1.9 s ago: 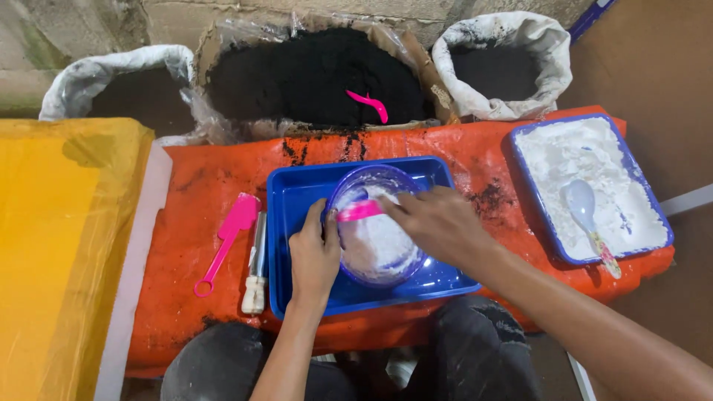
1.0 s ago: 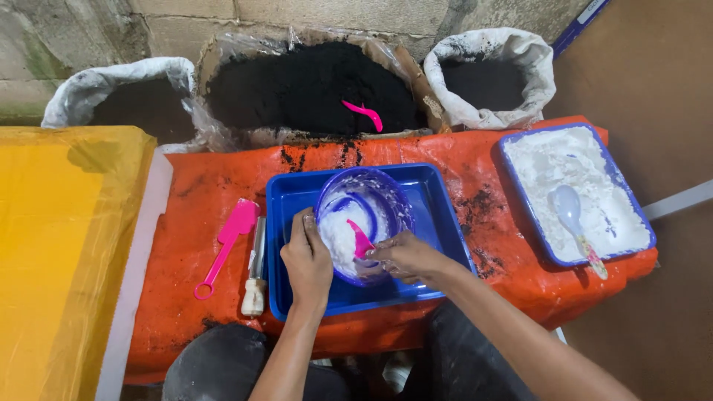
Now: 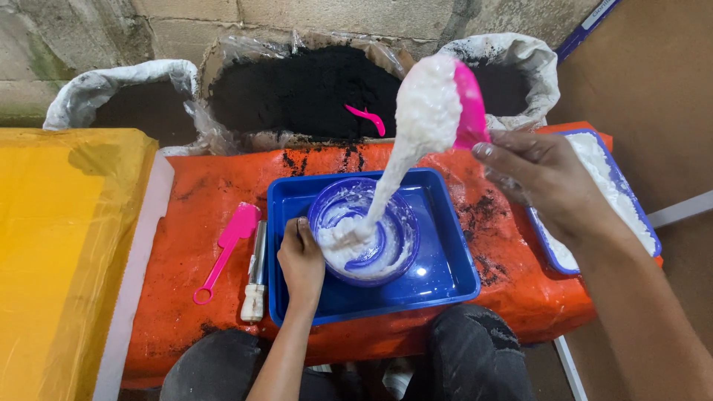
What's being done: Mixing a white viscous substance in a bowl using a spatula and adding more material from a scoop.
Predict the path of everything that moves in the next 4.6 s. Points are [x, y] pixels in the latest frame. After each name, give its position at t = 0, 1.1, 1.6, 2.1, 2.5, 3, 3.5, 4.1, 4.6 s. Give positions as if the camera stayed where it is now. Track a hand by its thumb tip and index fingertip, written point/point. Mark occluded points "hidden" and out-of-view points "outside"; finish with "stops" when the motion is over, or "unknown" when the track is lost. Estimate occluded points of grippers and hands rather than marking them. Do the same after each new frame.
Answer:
purple mixing bowl: [363, 231] [363, 231] [363, 231] [363, 231] [364, 232] [366, 239] [373, 246] [374, 240] [366, 236]
pink plastic scoop coated in white paste: [469, 117] [478, 97] [480, 92] [466, 109] [387, 237] [394, 231] [409, 244] [408, 251] [360, 232]
left hand: [301, 221]/[313, 231] [301, 222]/[312, 231] [302, 221]/[314, 232] [302, 222]/[312, 229] [306, 223]/[313, 224] [317, 222]/[317, 220] [329, 221]/[330, 218] [321, 222]/[320, 218] [319, 222]/[316, 216]
right hand: [477, 153]/[478, 157] [483, 130]/[480, 121] [485, 128]/[481, 117] [474, 146]/[475, 106] [409, 257]/[395, 252] [405, 249]/[401, 247] [427, 259]/[417, 265] [437, 259]/[424, 262] [375, 252]/[364, 252]

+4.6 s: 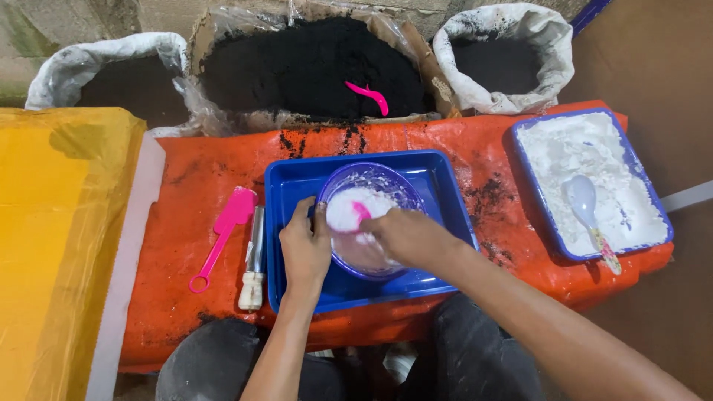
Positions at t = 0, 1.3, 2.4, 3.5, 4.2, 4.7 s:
purple mixing bowl: [370, 221] [377, 217] [381, 223] stops
pink plastic scoop coated in white paste: [363, 216] [381, 210] [404, 208] [399, 254] [395, 233] [407, 248]
right hand: [379, 237]/[368, 237] [408, 221]/[398, 222] [422, 221]/[406, 219] [425, 281]/[407, 278] [399, 252]/[391, 255] [436, 261]/[420, 267]

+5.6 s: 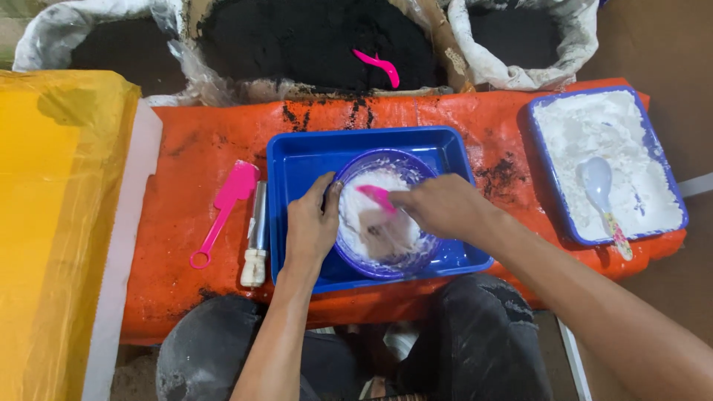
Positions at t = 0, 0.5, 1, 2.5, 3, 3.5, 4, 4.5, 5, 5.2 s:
pink plastic scoop coated in white paste: [382, 197] [403, 221] [408, 214] [400, 228] [402, 200] [413, 190] [420, 191] [395, 241] [387, 168] [412, 196]
right hand: [409, 209]/[398, 207] [422, 223]/[417, 207] [430, 217]/[431, 203] [425, 235]/[423, 220] [425, 206]/[425, 202] [427, 204]/[433, 205] [443, 192]/[448, 206] [426, 243]/[424, 241] [420, 166]/[414, 165] [451, 197]/[446, 203]

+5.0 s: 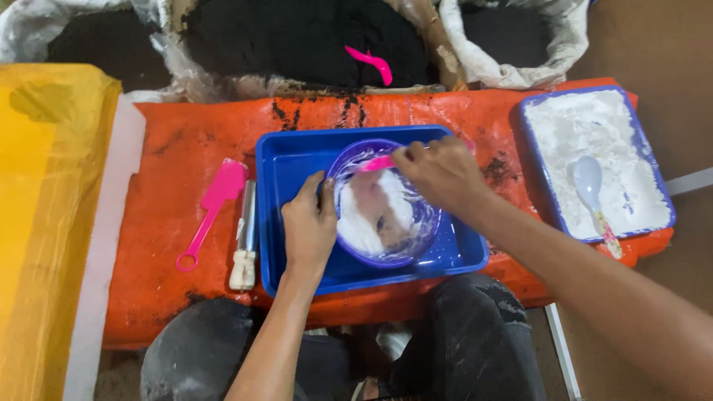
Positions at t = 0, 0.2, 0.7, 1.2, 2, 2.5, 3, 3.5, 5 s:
purple mixing bowl: [383, 204] [386, 202] [389, 207] [384, 192] [386, 192] [391, 195] [392, 201] [390, 199] [390, 190]
pink plastic scoop coated in white paste: [383, 163] [409, 191] [390, 223] [440, 144] [484, 128] [441, 164] [434, 188] [431, 175] [386, 204]
right hand: [417, 161]/[411, 160] [448, 193]/[443, 200] [402, 237]/[408, 241] [453, 158]/[455, 151] [500, 155]/[503, 140] [457, 185]/[466, 170] [452, 205]/[457, 192] [453, 198]/[455, 189] [399, 224]/[401, 236]

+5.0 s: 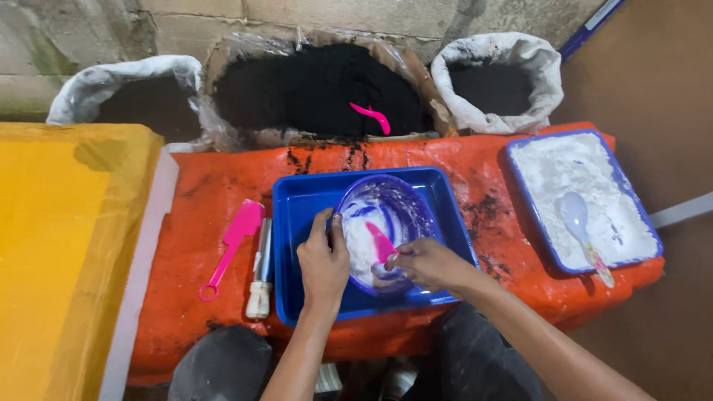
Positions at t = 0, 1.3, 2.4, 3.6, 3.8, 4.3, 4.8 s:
purple mixing bowl: [385, 234] [378, 246] [383, 242] [369, 234] stops
pink plastic scoop coated in white paste: [383, 246] [390, 280] [387, 269] [441, 160] [441, 156] [445, 154] [454, 143]
left hand: [332, 225]/[334, 218] [326, 224]/[326, 219] [341, 228]/[343, 224] [315, 225]/[316, 225] stops
right hand: [395, 264]/[398, 275] [423, 285]/[407, 277] [390, 283]/[397, 291] [441, 185]/[436, 188] [446, 182]/[442, 171] [460, 174]/[461, 172] [471, 164]/[463, 129]

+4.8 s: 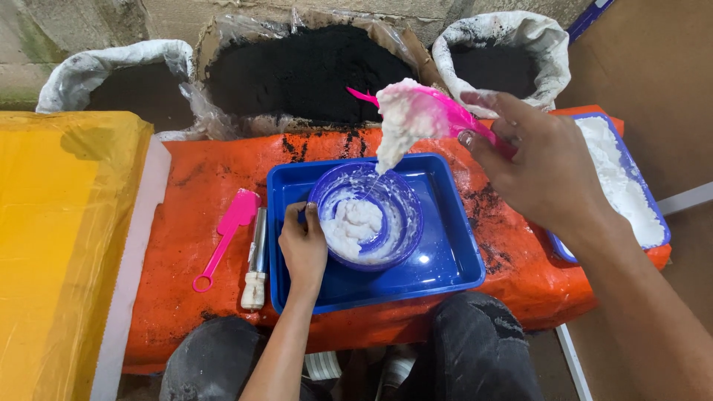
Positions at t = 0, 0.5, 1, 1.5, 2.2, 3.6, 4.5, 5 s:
purple mixing bowl: [365, 215] [365, 216] [364, 216] [372, 219] [383, 218] [379, 215] [382, 218] [378, 222]
pink plastic scoop coated in white paste: [455, 117] [462, 114] [454, 125] [370, 194] [404, 227] [396, 203] [425, 178] [491, 98]
left hand: [309, 206]/[314, 211] [309, 206]/[314, 211] [308, 207]/[313, 211] [327, 208]/[326, 201] [345, 210]/[340, 197] [330, 205]/[328, 198] [321, 208]/[327, 209] [319, 209]/[325, 215]
right hand: [472, 139]/[465, 101] [494, 137]/[487, 99] [487, 137]/[481, 116] [399, 213]/[386, 199] [446, 253]/[421, 235] [432, 221]/[409, 213] [431, 201]/[436, 195] [492, 134]/[515, 129]

